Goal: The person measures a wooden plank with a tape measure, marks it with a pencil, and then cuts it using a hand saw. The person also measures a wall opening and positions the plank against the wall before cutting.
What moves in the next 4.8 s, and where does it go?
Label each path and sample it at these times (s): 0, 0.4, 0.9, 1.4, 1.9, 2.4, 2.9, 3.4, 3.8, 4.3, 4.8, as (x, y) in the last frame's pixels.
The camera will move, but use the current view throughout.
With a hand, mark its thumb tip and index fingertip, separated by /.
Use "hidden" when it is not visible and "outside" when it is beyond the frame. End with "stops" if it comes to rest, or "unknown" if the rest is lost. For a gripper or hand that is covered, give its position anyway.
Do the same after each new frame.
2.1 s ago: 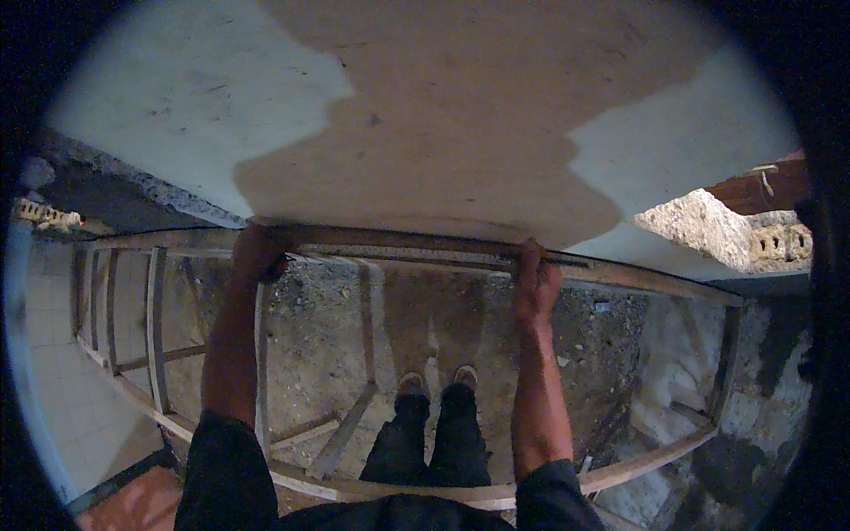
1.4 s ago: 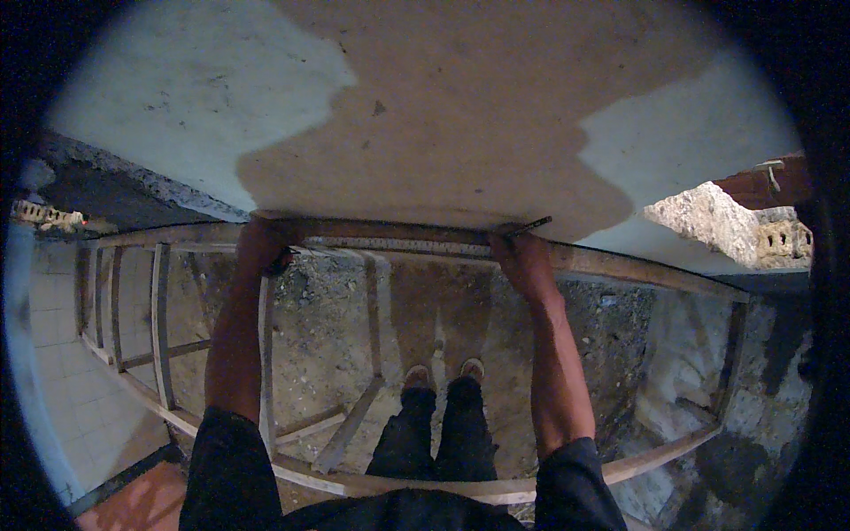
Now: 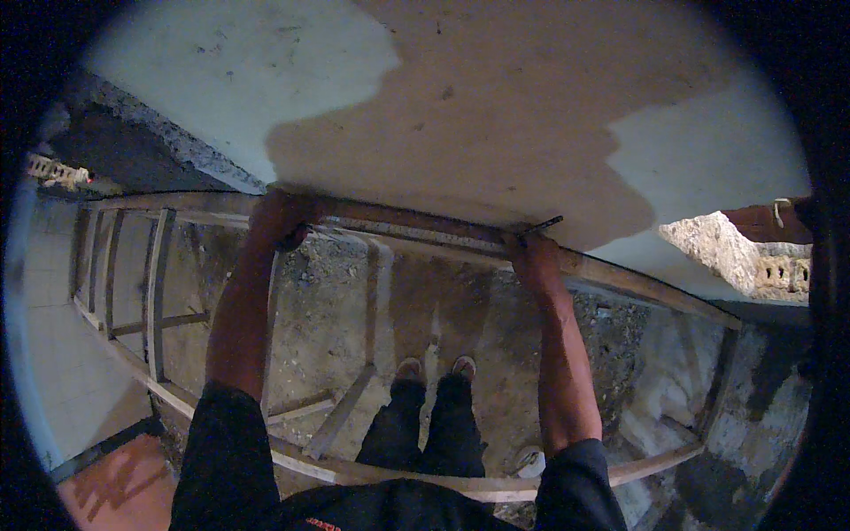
black and red tape measure: (294, 238) (293, 238) (294, 239) (296, 238) (297, 237) (297, 238) (340, 417) (393, 508) (389, 526) (352, 505) (328, 492)
dark green carpenter's pencil: (541, 227) (537, 228) (537, 226) (538, 225) (543, 226) (516, 275) (586, 406) (628, 521) (574, 530) (465, 521) (397, 515)
left hand: (317, 210)/(300, 202) (316, 210)/(300, 203) (317, 211)/(304, 202) (317, 213)/(301, 208) (313, 213)/(301, 203) (318, 208)/(307, 206) (363, 409)/(372, 409) (406, 503)/(414, 493) (400, 520)/(407, 523) (361, 498)/(368, 490) (332, 490)/(341, 482)
right hand: (505, 236)/(517, 238) (506, 235)/(518, 233) (510, 242)/(523, 241) (507, 237)/(518, 233) (513, 233)/(522, 228) (524, 271)/(524, 245) (617, 389)/(616, 387) (645, 510)/(646, 499) (581, 520)/(584, 518) (468, 517)/(470, 506) (389, 500)/(399, 483)

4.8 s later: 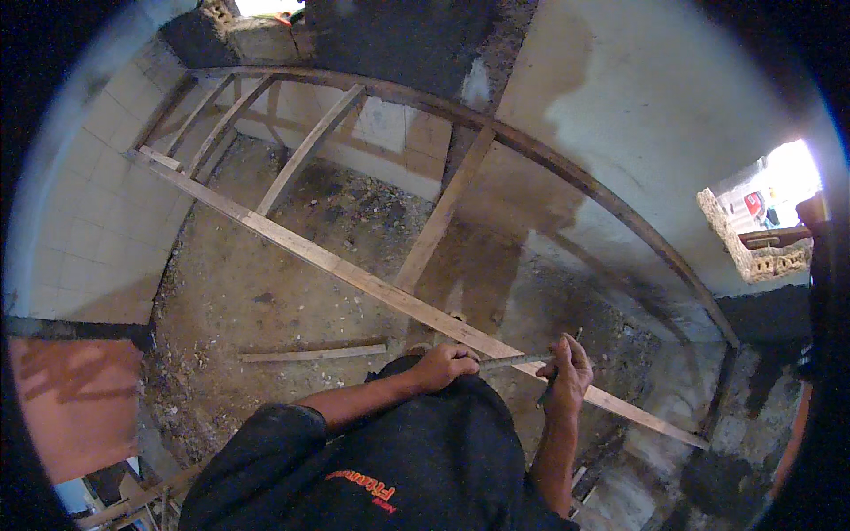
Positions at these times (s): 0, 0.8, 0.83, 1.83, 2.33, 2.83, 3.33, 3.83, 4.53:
black and red tape measure: (467, 368) (463, 369) (467, 369) (406, 294) (404, 293) hidden hidden hidden hidden
dark green carpenter's pencil: (555, 373) hidden hidden (491, 452) (466, 475) (512, 492) (549, 502) outside outside
left hand: (472, 365)/(472, 367) (467, 360)/(470, 364) (470, 356)/(474, 359) (396, 294)/(391, 266) (383, 289)/(376, 245) (523, 398)/(525, 369) (559, 431)/(570, 416) (647, 446)/(651, 439) (600, 524)/(605, 509)
right hand: (562, 341)/(562, 335) (583, 342)/(577, 344) (542, 343)/(538, 342) (482, 451)/(489, 445) (462, 474)/(463, 475) (489, 492)/(482, 490) (553, 500)/(548, 500) outside outside

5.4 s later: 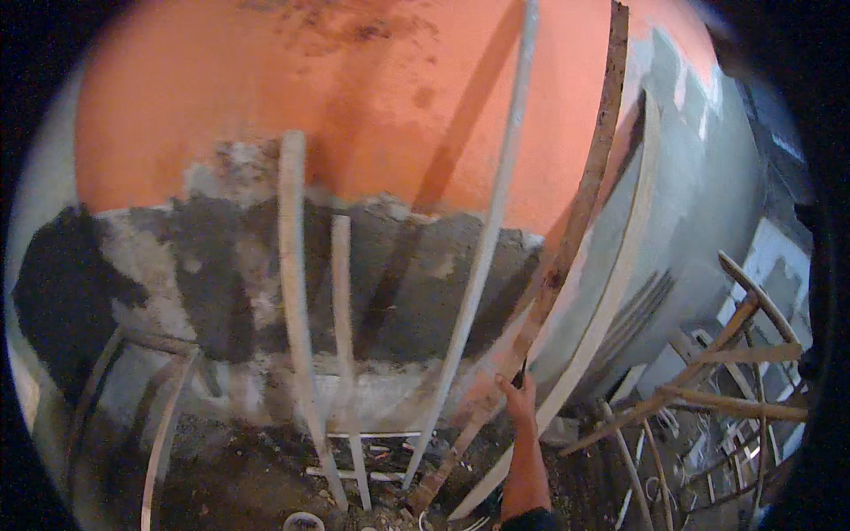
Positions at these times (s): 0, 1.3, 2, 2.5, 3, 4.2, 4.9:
dark green carpenter's pencil: (522, 372) outside outside outside outside hidden (100, 238)
long weathered brown wooden plank: (564, 259) hidden hidden hidden hidden (193, 510) (107, 320)
right hand: (499, 380)/(508, 369) outside outside outside outside (218, 465)/(236, 429) (88, 263)/(92, 237)

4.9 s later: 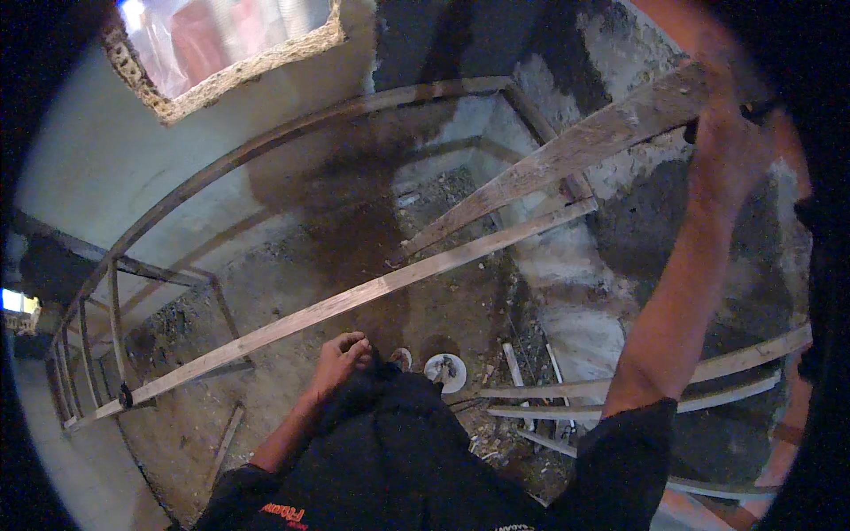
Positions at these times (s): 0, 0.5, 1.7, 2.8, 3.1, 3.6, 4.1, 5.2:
dark green carpenter's pencil: (754, 112) (681, 55) (599, 47) (551, 111) (565, 114) (602, 131) (635, 148) (658, 163)
long weathered brown wooden plank: (618, 129) (604, 93) (551, 120) (539, 96) (547, 112) (576, 137) (595, 174) (598, 198)
left hand: (363, 341)/(364, 338) (373, 314)/(372, 312) (526, 192)/(523, 165) (503, 214)/(501, 195) (500, 218)/(495, 202) (457, 243)/(454, 235) (471, 252)/(479, 232) (480, 256)/(483, 236)
right hand: (700, 78)/(717, 62) (628, 32)/(660, 37) (573, 62)/(616, 56) (538, 114)/(580, 108) (543, 116)/(581, 110) (558, 117)/(593, 112) (581, 123)/(621, 121) (611, 141)/(622, 141)

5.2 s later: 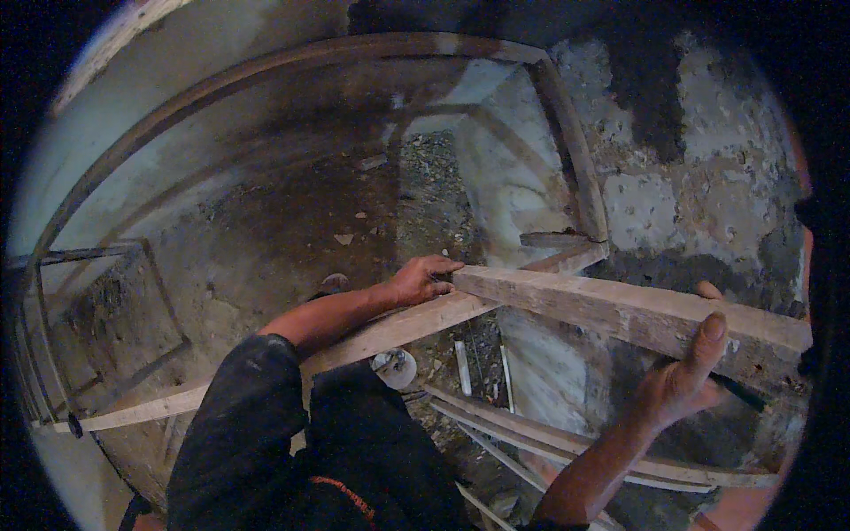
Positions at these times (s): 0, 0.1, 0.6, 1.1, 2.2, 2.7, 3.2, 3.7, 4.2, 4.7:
dark green carpenter's pencil: (738, 392) (737, 392) (735, 397) (734, 385) (745, 373) (750, 369) (751, 369) (750, 370) (743, 437) hidden
long weathered brown wooden plank: (637, 316) (638, 316) (637, 318) (643, 311) (642, 301) (637, 302) (637, 300) (641, 303) (666, 349) (556, 444)
left hand: (452, 292)/(461, 265) (452, 292)/(461, 265) (448, 292)/(459, 267) (450, 292)/(457, 263) (471, 293)/(476, 263) (477, 293)/(483, 267) (480, 293)/(486, 266) (479, 295)/(486, 265) (475, 301)/(487, 272) (490, 418)/(523, 372)
right hand: (713, 318)/(714, 296) (713, 318)/(713, 296) (707, 323)/(706, 293) (705, 303)/(707, 289) (722, 296)/(719, 283) (739, 302)/(727, 283) (744, 304)/(731, 281) (738, 305)/(728, 284) (748, 383)/(739, 339) outside

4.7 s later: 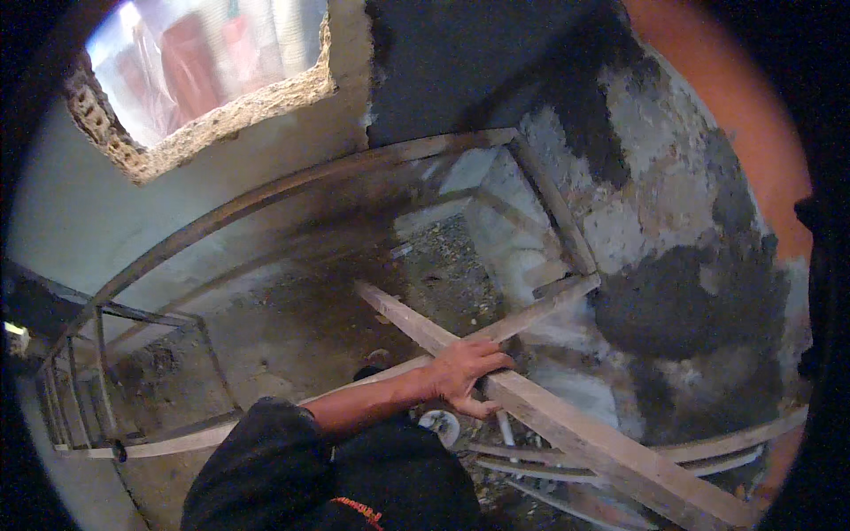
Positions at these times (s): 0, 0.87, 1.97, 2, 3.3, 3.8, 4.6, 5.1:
dark green carpenter's pencil: hidden hidden hidden hidden (323, 417) hidden hidden (331, 509)
long weathered brown wooden plank: (545, 414) outside (202, 530) (198, 530) (296, 398) (326, 360) (254, 316) (192, 402)
left hand: (491, 405)/(509, 366) outside/(355, 513) outside outside/(152, 526) (158, 395)/(152, 383) (156, 387)/(152, 375) (138, 388)/(133, 366) (175, 411)/(166, 394)
right hand: (726, 517)/(732, 486) outside outside outside (298, 408)/(314, 405) (292, 504)/(292, 503) (354, 514)/(361, 516) (330, 522)/(335, 519)

